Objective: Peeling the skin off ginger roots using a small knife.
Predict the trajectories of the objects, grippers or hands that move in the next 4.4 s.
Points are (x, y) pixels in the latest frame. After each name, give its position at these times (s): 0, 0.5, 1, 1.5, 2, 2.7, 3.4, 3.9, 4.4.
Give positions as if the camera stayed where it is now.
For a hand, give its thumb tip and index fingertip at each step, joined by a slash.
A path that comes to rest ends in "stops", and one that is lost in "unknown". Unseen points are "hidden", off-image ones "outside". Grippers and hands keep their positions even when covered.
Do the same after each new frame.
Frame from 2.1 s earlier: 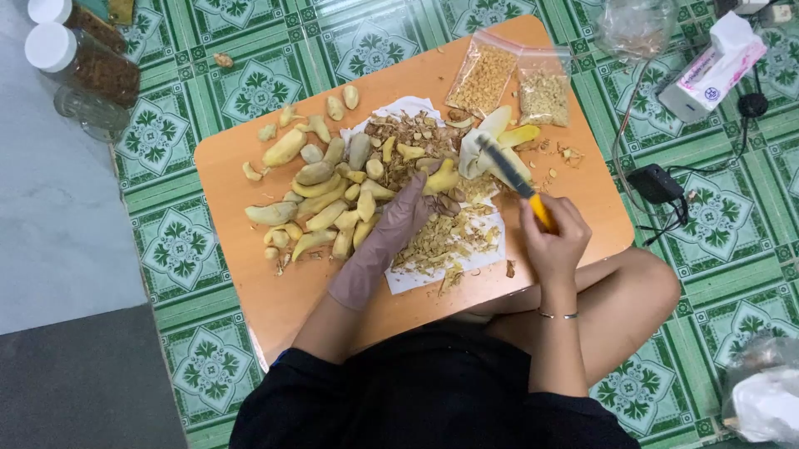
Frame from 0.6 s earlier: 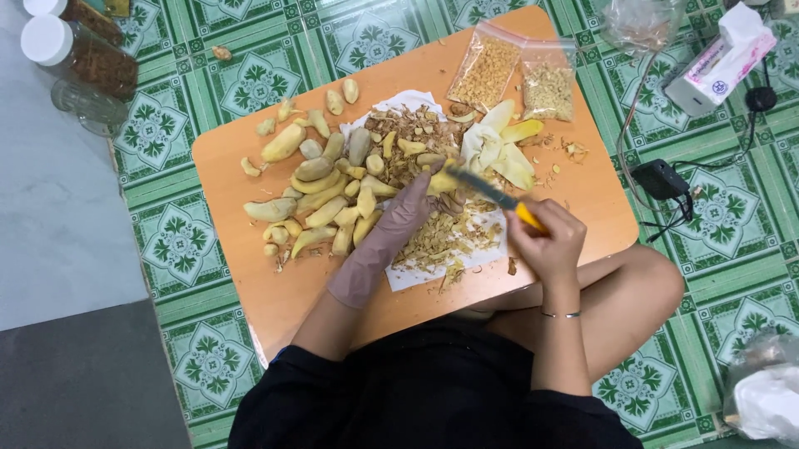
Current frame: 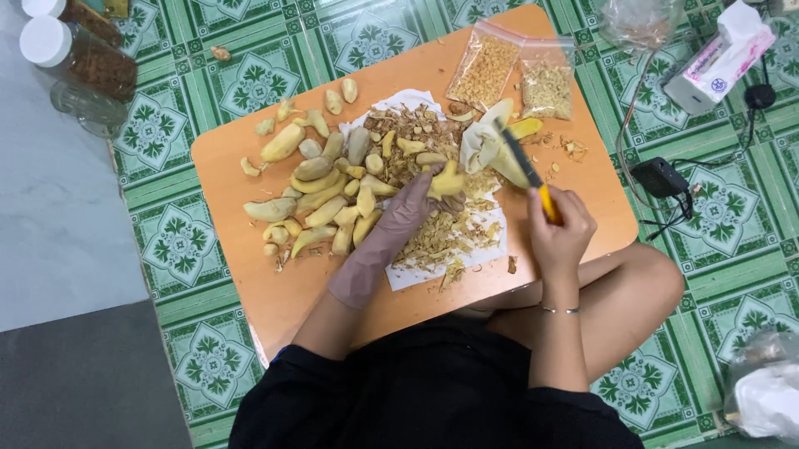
knife with yellow handle: (531, 175) (505, 190) (494, 201) (522, 177) (508, 184) (493, 196) stops
left hand: (427, 177)/(445, 166) (431, 180)/(450, 170) (440, 180)/(445, 150) (437, 177)/(446, 153) (432, 175)/(449, 152) (456, 202)/(445, 154) (456, 198)/(444, 151) (444, 184)/(440, 147) (444, 185)/(437, 148)
right hand: (533, 194)/(537, 195) (511, 207)/(523, 207) (505, 212)/(517, 212) (526, 196)/(536, 195) (516, 201)/(526, 198) (504, 208)/(518, 202) (506, 209)/(518, 206) (508, 209)/(520, 204) (504, 212)/(516, 211)

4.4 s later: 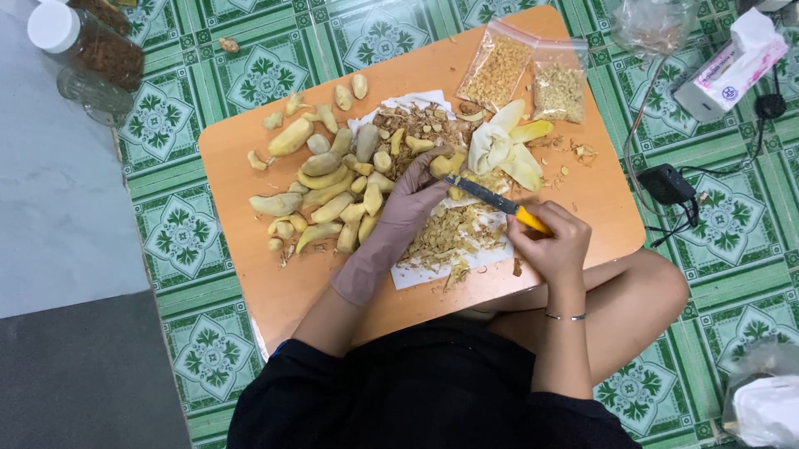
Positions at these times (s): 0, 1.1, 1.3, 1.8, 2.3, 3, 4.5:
left hand: (451, 187)/(446, 151) (449, 180)/(440, 153) (449, 179)/(439, 153) (446, 177)/(438, 150) (449, 178)/(442, 141) (428, 169)/(444, 145) (447, 185)/(443, 159)

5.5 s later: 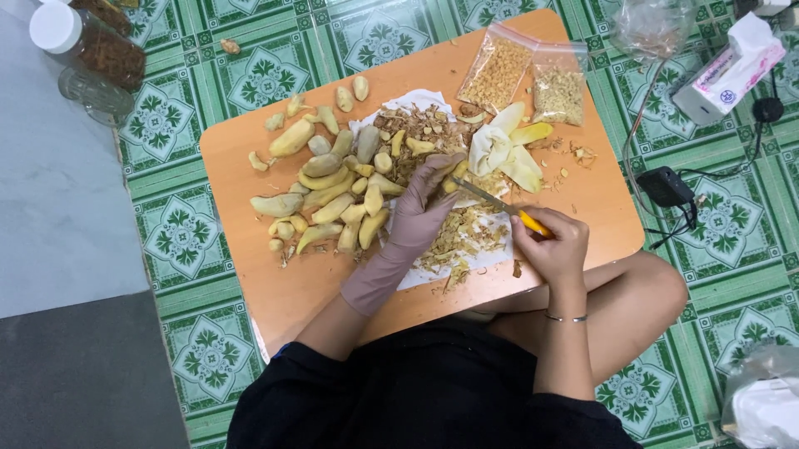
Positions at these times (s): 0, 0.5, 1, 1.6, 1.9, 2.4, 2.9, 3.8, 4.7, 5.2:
knife with yellow handle: (504, 206) (508, 201) (518, 186) (711, 240) (667, 205) (537, 176) (531, 193) (523, 232) (539, 153) (533, 156)
knobby ginger piece: (454, 177) (455, 178) (458, 175) (446, 173) (445, 176) (445, 174) (432, 177) (432, 179) (434, 167) (421, 179)
left hand: (462, 195)/(449, 160) (462, 194)/(447, 157) (463, 193)/(449, 156) (450, 188)/(447, 162) (449, 187)/(446, 168) (447, 182)/(443, 164) (425, 168)/(416, 149) (420, 166)/(424, 149) (435, 176)/(428, 143) (408, 172)/(426, 148)
right hand: (516, 218)/(522, 220) (524, 214)/(529, 214) (527, 206)/(537, 206) (663, 233)/(664, 218) (622, 212)/(621, 200) (541, 204)/(553, 187) (544, 223)/(545, 213) (535, 250)/(547, 250) (552, 186)/(552, 170) (544, 193)/(547, 176)

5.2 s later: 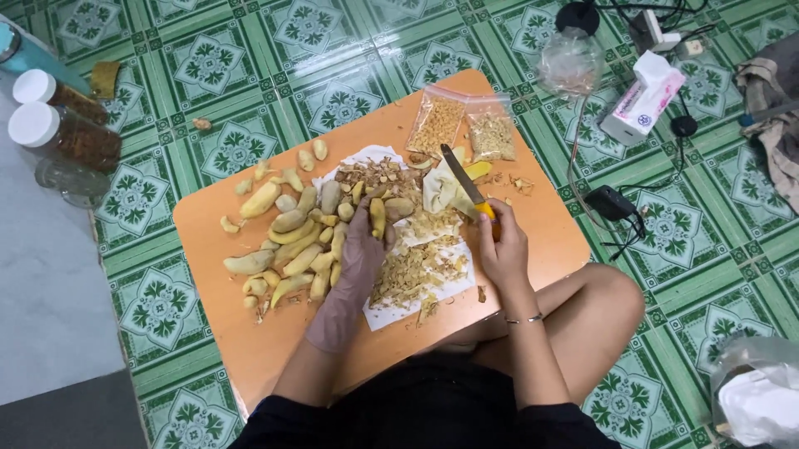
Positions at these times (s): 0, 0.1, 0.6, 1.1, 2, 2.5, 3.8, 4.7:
knife with yellow handle: (469, 186) (472, 185) (469, 190) (462, 193) (449, 243) stops
knobby ginger piece: (377, 217) (378, 216) (376, 219) (381, 221) (397, 232) (397, 232) (398, 236) (400, 238)
left hand: (364, 212)/(379, 189) (365, 209)/(380, 190) (365, 209)/(381, 193) (376, 214)/(390, 199) (429, 251)/(409, 215) (422, 239)/(411, 222) (423, 239)/(412, 228) (424, 240)/(413, 235)
right hand: (484, 216)/(484, 201) (485, 216)/(485, 201) (483, 217)/(484, 203) (474, 217)/(471, 207) (470, 225)/(487, 254) (473, 221)/(485, 249) (466, 221)/(478, 242) (462, 223)/(475, 242)

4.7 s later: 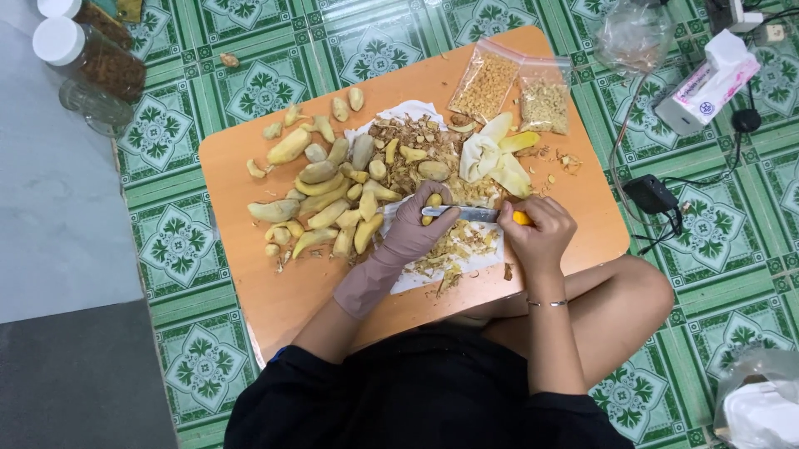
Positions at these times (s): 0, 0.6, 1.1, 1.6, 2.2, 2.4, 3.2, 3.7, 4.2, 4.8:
knife with yellow handle: (486, 215) (482, 216) (482, 215) (482, 210) (490, 199) (485, 207) (483, 202) (479, 200) (480, 202) (498, 185)
knobby ginger piece: (432, 206) (429, 205) (430, 204) (428, 206) (415, 194) (419, 198) (423, 190) (421, 192) (425, 196) (420, 190)
left hand: (458, 211)/(447, 204) (460, 209)/(442, 189) (461, 211)/(442, 193) (461, 206)/(440, 194) (402, 178)/(427, 173) (416, 177)/(442, 177) (441, 189)/(444, 176) (442, 189)/(444, 179) (448, 192)/(450, 182) (437, 186)/(438, 174)
right hand: (503, 197)/(513, 219) (500, 201)/(512, 224) (498, 199)/(514, 219) (502, 197)/(515, 216) (517, 191)/(516, 218) (507, 194)/(514, 219) (504, 188)/(509, 219) (504, 189)/(512, 221) (506, 188)/(511, 222) (524, 181)/(522, 213)

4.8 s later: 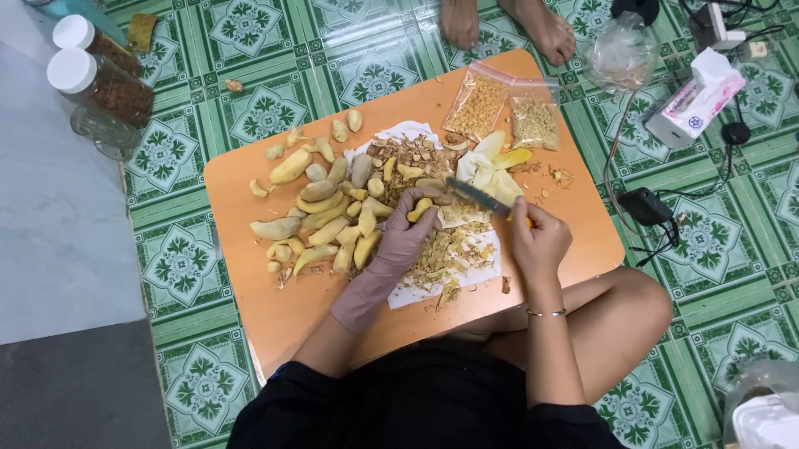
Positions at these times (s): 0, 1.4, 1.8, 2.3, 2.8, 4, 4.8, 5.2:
knife with yellow handle: (494, 205) (473, 211) (483, 216) (481, 221) (481, 218) (484, 214) (473, 215) (508, 220)
knobby ginger piece: (419, 210) (419, 197) (424, 194) (423, 199) (424, 195) (427, 189) (410, 205) (403, 206)
left hand: (435, 206)/(437, 194) (433, 201)/(433, 173) (427, 195)/(432, 175) (426, 198)/(429, 179) (424, 194)/(428, 178) (428, 189)/(435, 173) (396, 188)/(418, 174) (387, 196)/(414, 174)
right hand: (519, 200)/(518, 232) (495, 219)/(498, 216) (670, 188)/(664, 182) (648, 212)/(665, 199) (649, 209)/(657, 203) (695, 195)/(696, 196) (492, 238)/(495, 223) (526, 254)/(530, 240)

